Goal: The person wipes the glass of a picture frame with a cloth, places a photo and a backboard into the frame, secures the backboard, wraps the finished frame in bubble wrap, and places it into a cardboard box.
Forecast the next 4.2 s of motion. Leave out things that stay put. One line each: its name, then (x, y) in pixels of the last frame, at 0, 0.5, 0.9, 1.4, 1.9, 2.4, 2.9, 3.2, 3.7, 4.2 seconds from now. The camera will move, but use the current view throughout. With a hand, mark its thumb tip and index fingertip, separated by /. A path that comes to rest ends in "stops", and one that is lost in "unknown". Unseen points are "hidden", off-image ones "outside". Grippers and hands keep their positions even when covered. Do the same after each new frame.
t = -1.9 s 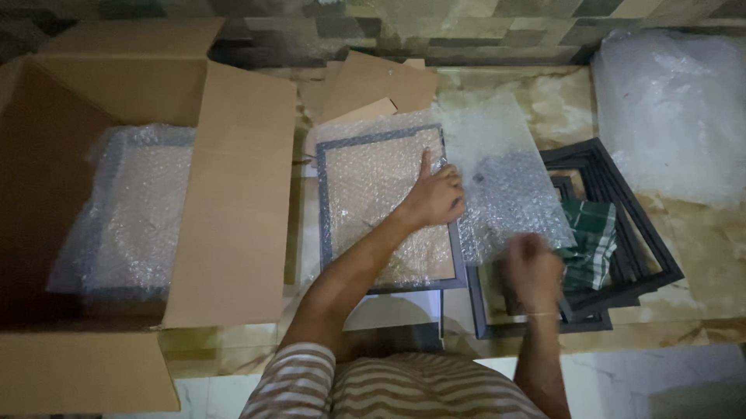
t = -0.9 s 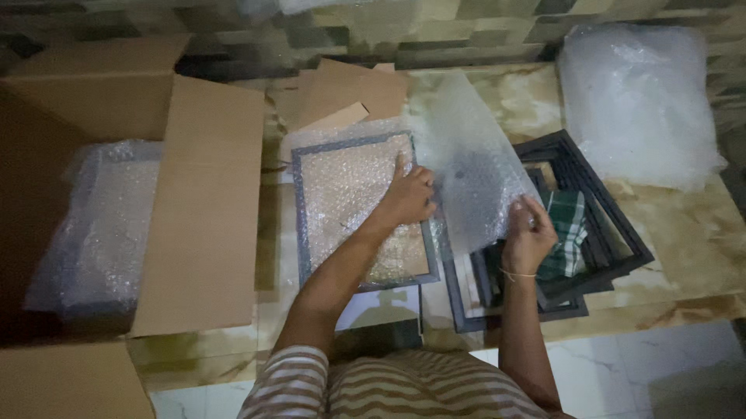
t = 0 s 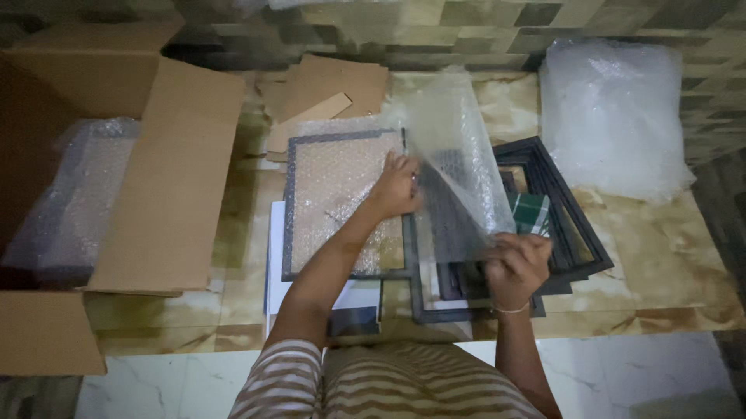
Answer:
bubble wrap sheet: (417, 184) (417, 194) (409, 195) (403, 191) (393, 189) (345, 188) (343, 193) (340, 198) (337, 199) (326, 202)
left hand: (416, 195)/(410, 192) (422, 194)/(414, 195) (420, 202)/(414, 183) (405, 192)/(395, 191) (395, 170)/(400, 175) (335, 169)/(329, 158) (330, 197)/(321, 170) (291, 193)/(292, 186) (275, 191)/(273, 193) (255, 182)/(268, 186)
right hand: (494, 240)/(488, 261) (512, 226)/(512, 201) (487, 205)/(502, 195) (460, 191)/(469, 195) (470, 157)/(445, 158) (363, 195)/(356, 171) (325, 213)/(314, 197) (389, 186)/(389, 166) (411, 180)/(415, 182) (382, 189)/(403, 191)

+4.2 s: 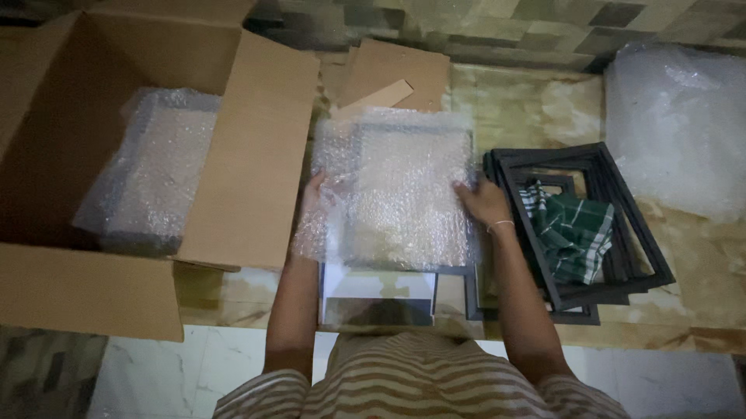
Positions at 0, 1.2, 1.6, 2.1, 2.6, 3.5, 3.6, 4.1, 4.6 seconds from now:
black picture frame with backboard: (410, 198) (418, 202) (430, 203) (442, 204) (436, 203) (435, 204) (437, 202) (432, 197) (428, 187)
bubble wrap sheet: (394, 191) (406, 197) (421, 198) (434, 199) (432, 198) (433, 198) (436, 197) (431, 191) (427, 182)
left hand: (327, 165)/(336, 170) (339, 171)/(340, 174) (340, 170)/(347, 176) (355, 173)/(361, 176) (361, 178)/(372, 175) (380, 185)/(383, 176) (375, 188)/(383, 174) (369, 188)/(370, 173) (371, 197)/(362, 174)
right hand: (455, 183)/(470, 187) (471, 185)/(468, 189) (491, 187)/(487, 193) (500, 187)/(495, 192) (491, 185)/(488, 188) (507, 194)/(495, 201) (509, 193)/(499, 200) (500, 189)/(497, 194) (496, 185)/(504, 173)

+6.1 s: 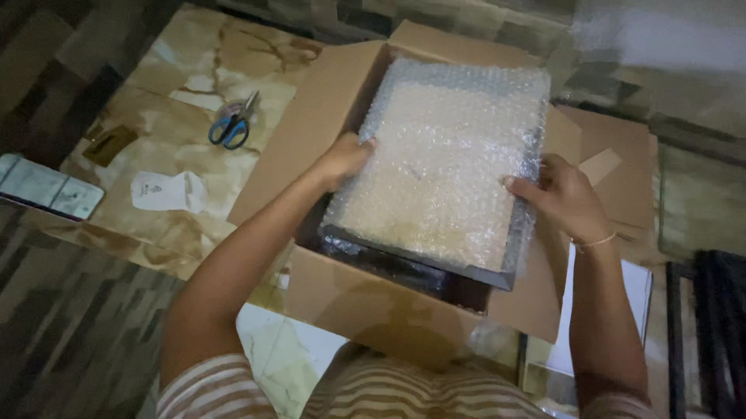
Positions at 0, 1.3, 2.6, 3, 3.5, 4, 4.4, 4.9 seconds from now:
black picture frame with backboard: (441, 172) (411, 155) (404, 161) (385, 152) (384, 155) (384, 153) (383, 139) (385, 145)
bubble wrap sheet: (441, 168) (411, 150) (404, 157) (385, 149) (386, 153) (387, 151) (385, 136) (387, 144)
left hand: (373, 142)/(373, 154) (362, 146)/(355, 153) (358, 153)/(361, 135) (377, 233)/(388, 224) (409, 241)/(411, 241) (401, 228)/(403, 229) (431, 213)/(419, 211) (411, 225)/(416, 215)
right hand: (496, 179)/(521, 166) (451, 170)/(473, 173) (445, 167)/(457, 159) (444, 118)/(429, 104) (431, 96)/(435, 98) (428, 93)/(431, 96) (425, 79)/(426, 71) (406, 85)/(413, 81)

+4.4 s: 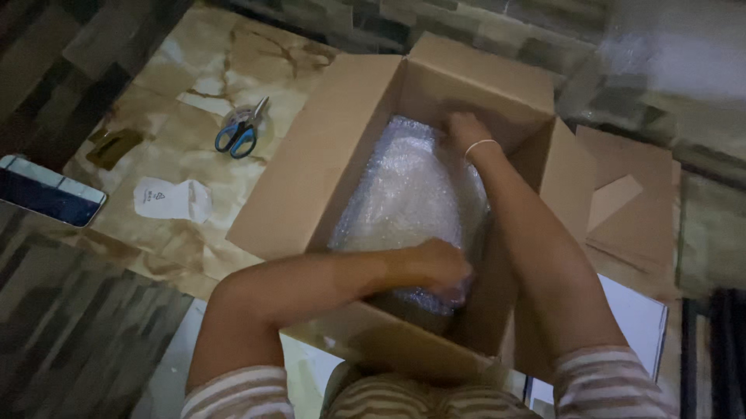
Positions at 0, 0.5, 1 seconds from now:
left hand: (462, 299)/(447, 292) (436, 298)/(439, 282) (413, 290)/(405, 284)
right hand: (444, 144)/(444, 134) (426, 154)/(432, 148) (427, 176)/(432, 159)

